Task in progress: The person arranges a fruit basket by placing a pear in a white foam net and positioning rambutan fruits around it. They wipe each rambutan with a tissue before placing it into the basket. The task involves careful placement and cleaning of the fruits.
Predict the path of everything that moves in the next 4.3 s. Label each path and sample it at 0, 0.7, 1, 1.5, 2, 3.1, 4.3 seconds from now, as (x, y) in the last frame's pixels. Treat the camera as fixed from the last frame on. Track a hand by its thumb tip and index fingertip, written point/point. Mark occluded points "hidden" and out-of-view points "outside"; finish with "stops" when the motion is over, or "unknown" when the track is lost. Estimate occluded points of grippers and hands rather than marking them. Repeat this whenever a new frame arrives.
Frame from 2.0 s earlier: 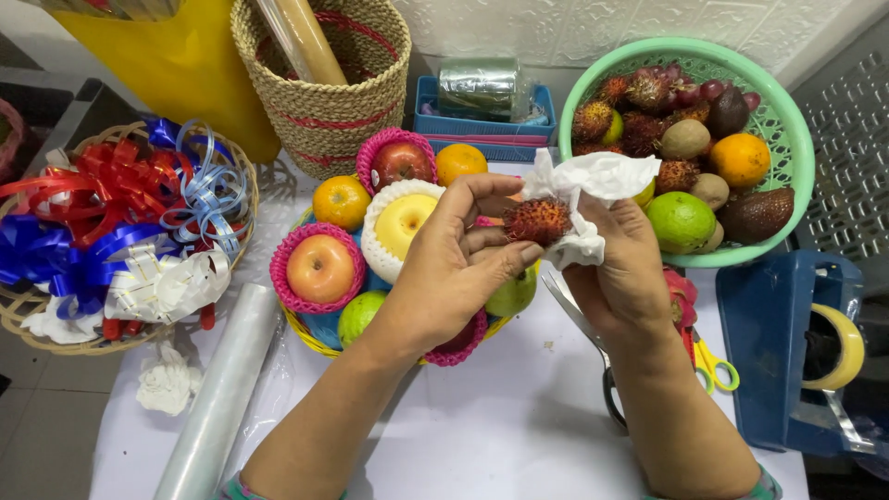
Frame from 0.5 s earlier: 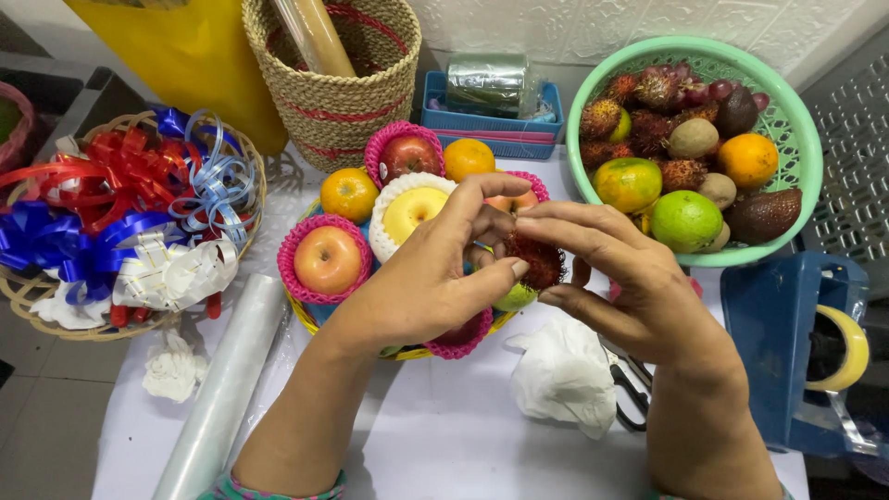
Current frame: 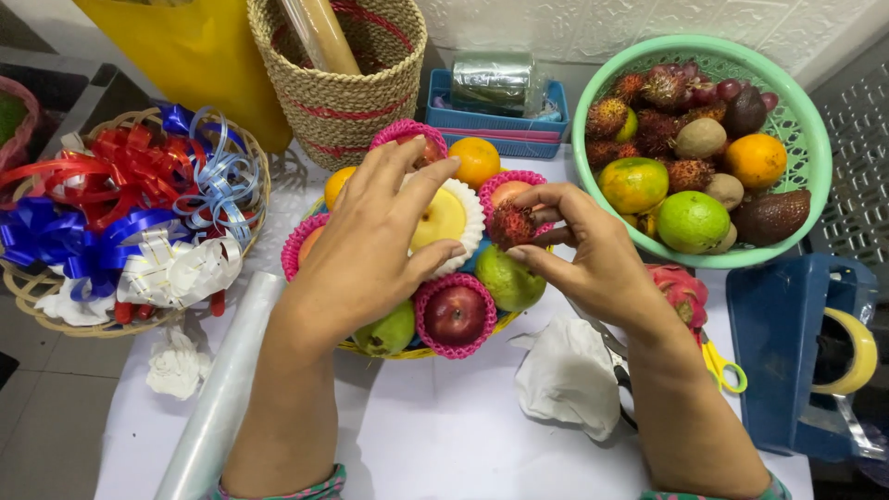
left hand: (459, 250)/(456, 164) (450, 255)/(459, 190) (456, 251)/(464, 193) (455, 255)/(462, 194) (456, 259)/(460, 195) (456, 264)/(455, 193) (436, 244)/(441, 160)
right hand: (513, 250)/(514, 205) (494, 249)/(506, 208) (492, 255)/(497, 207) (498, 246)/(501, 199) (511, 240)/(515, 190) (499, 241)/(499, 200) (646, 89)/(656, 72)

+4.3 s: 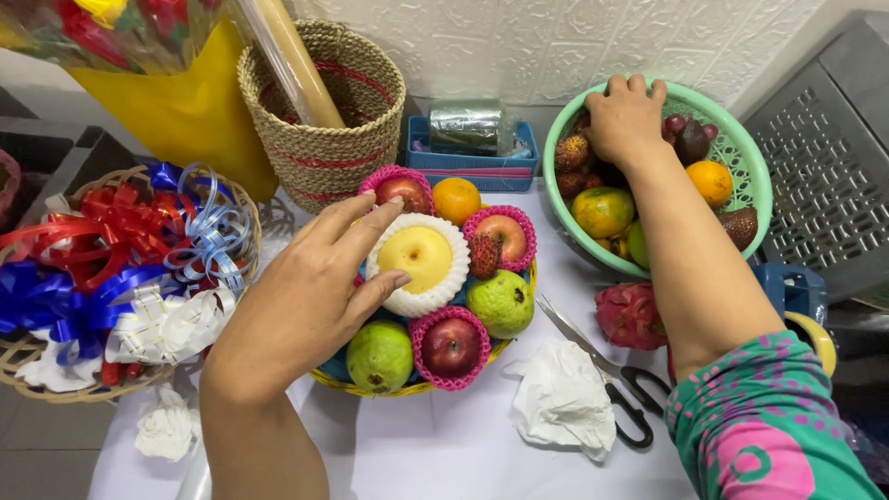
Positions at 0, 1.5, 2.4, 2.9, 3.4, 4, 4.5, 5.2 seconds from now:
red rambutan: hidden hidden (556, 261) (529, 279) (527, 273) (538, 291) (547, 283) (515, 284)
crumpled white tissue: (563, 397) (563, 397) (563, 397) (563, 397) (536, 400) (566, 296) (589, 274) (553, 288)
left hand: (402, 278)/(401, 201) (406, 279)/(406, 201) (534, 315)/(537, 228) (537, 314)/(538, 246) (535, 301)/(531, 255) (548, 293)/(549, 270) (555, 303)/(541, 282) (545, 312)/(525, 280)
right hand: (589, 125)/(596, 109) (553, 178)/(583, 169) (578, 251)/(560, 237) (562, 329)/(565, 314) (547, 412)/(550, 399) (572, 298)/(559, 255) (587, 273)/(581, 261) (548, 298)/(543, 269)

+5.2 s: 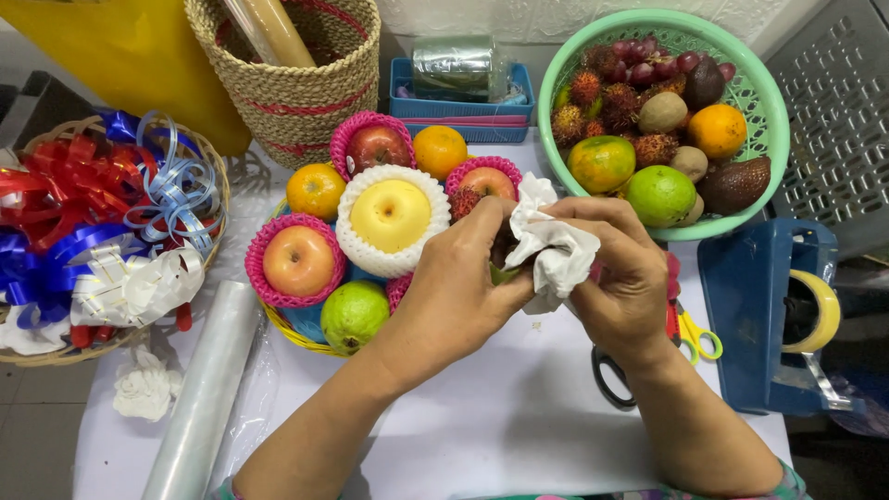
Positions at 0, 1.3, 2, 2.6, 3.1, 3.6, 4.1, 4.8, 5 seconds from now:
red rambutan: (511, 243) (535, 231) (548, 229) (568, 244) (557, 227) (549, 228) (551, 229) (548, 228) (548, 221)
crumpled white tissue: (551, 247) (573, 245) (605, 217) (607, 222) (621, 204) (617, 206) (607, 215) (591, 235) (592, 234)
left hand: (543, 273)/(522, 238) (542, 247)/(526, 200) (538, 238)/(528, 208) (552, 240)/(559, 239) (534, 225)/(544, 224) (541, 226)/(545, 225) (548, 241)/(540, 220) (533, 230)/(525, 223) (553, 246)/(533, 205)
right hand: (546, 258)/(542, 226) (547, 256)/(552, 196) (596, 222)/(584, 183) (603, 223)/(593, 218) (639, 188)/(616, 160) (629, 204)/(619, 171) (608, 201)/(606, 175) (579, 229)/(568, 209) (587, 225)/(579, 199)

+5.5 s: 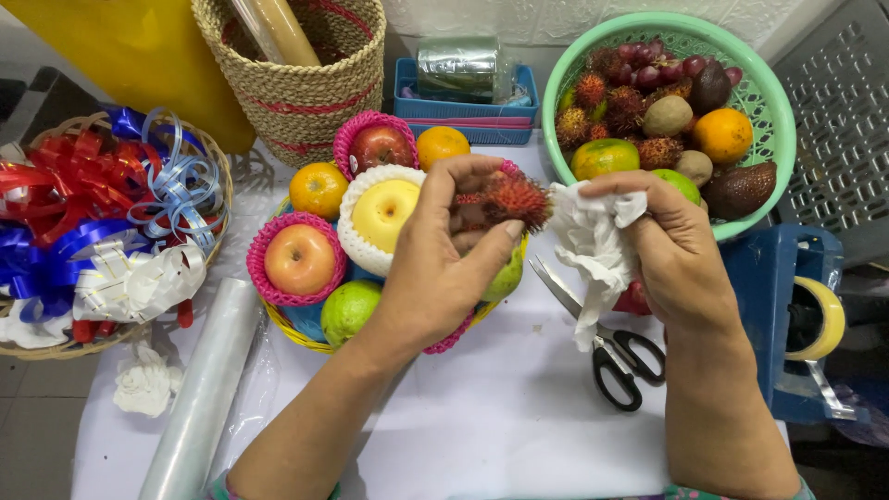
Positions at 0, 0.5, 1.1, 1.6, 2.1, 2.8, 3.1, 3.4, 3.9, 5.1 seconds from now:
red rambutan: (518, 203) (474, 240) (463, 257) (460, 259) (449, 264) stops
crumpled white tissue: (594, 243) (567, 266) (509, 277) (502, 279) (489, 277) (486, 274) (488, 271) (490, 273) (520, 244) (505, 223)
left hand: (517, 227)/(500, 171) (471, 269)/(470, 226) (448, 285)/(453, 232) (440, 326)/(429, 262) (436, 330)/(423, 285) (442, 330)/(424, 280) (446, 333)/(425, 287) (455, 329)/(422, 282) (465, 334)/(457, 277) (461, 332)/(452, 263)
right hand: (617, 200)/(588, 195) (541, 248)/(542, 231) (474, 279)/(473, 234) (504, 264)/(470, 237) (494, 264)/(448, 238) (461, 282)/(456, 238) (465, 284)/(444, 240) (482, 277)/(455, 233) (491, 238)/(478, 205) (479, 219)/(455, 184)

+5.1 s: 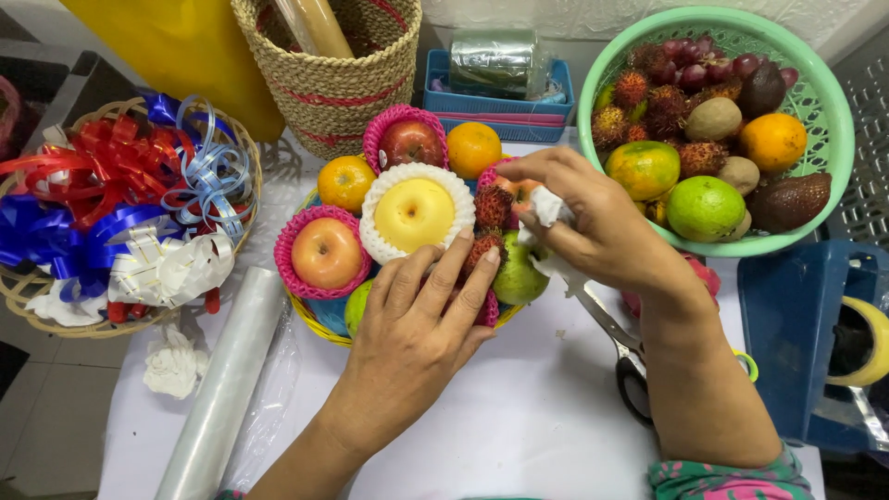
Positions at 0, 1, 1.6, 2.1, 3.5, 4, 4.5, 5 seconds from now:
crumpled white tissue: (547, 215) (526, 260) (521, 216) (525, 212) (527, 228) (529, 246) (509, 269) (738, 185)
left hand: (494, 324)/(491, 254) (496, 324)/(483, 252) (493, 322)/(483, 247) (491, 325)/(482, 245) (400, 260)/(381, 198) (399, 264)/(380, 197) (401, 260)/(377, 193) (402, 273)/(365, 181)
right hand: (520, 209)/(497, 172) (491, 286)/(494, 229) (500, 217)/(485, 172) (498, 223)/(485, 172) (497, 214)/(478, 184) (485, 267)/(484, 223) (475, 286)/(478, 245) (713, 150)/(722, 117)

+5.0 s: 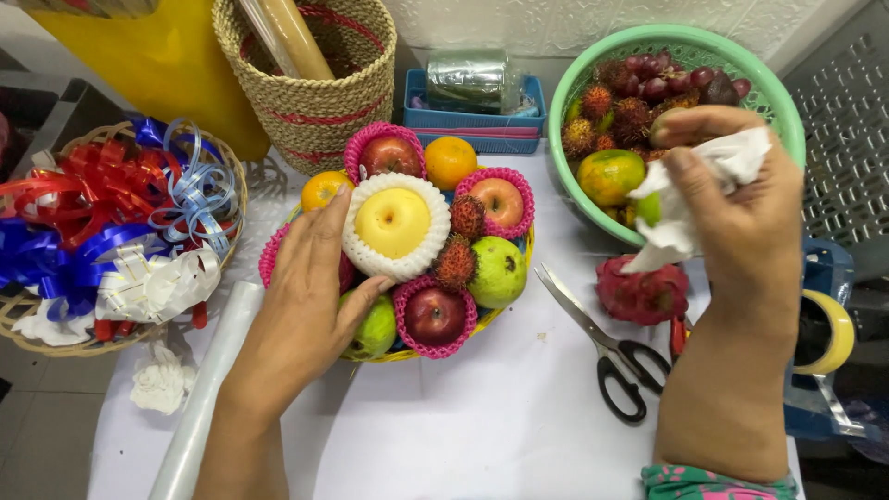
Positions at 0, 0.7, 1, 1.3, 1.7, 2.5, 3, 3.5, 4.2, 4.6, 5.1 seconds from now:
red rambutan: hidden hidden hidden hidden hidden (627, 182) (524, 211) (528, 215) (550, 235) (526, 240) (562, 242)
crumpled white tissue: (690, 187) (657, 114) (611, 120) (602, 127) (608, 120) (669, 212) (605, 194) (590, 226) (593, 191) (582, 223) (593, 221)
left hand: (386, 281)/(348, 195) (463, 263)/(453, 164) (434, 261)/(425, 166) (417, 256)/(404, 159) (395, 240)/(390, 157) (547, 271)/(527, 177) (522, 238)/(524, 171) (525, 236)/(534, 202) (525, 232)/(533, 218) (518, 217)/(511, 249) (563, 271)/(559, 205)
right hand: (665, 157)/(672, 127) (648, 114)/(654, 116) (617, 138)/(630, 128) (608, 135)/(626, 118) (599, 144)/(623, 123) (654, 169)/(637, 154) (628, 200)/(611, 136) (576, 255)/(577, 193) (606, 177)/(575, 156) (567, 243)/(539, 197) (603, 186)/(560, 185)

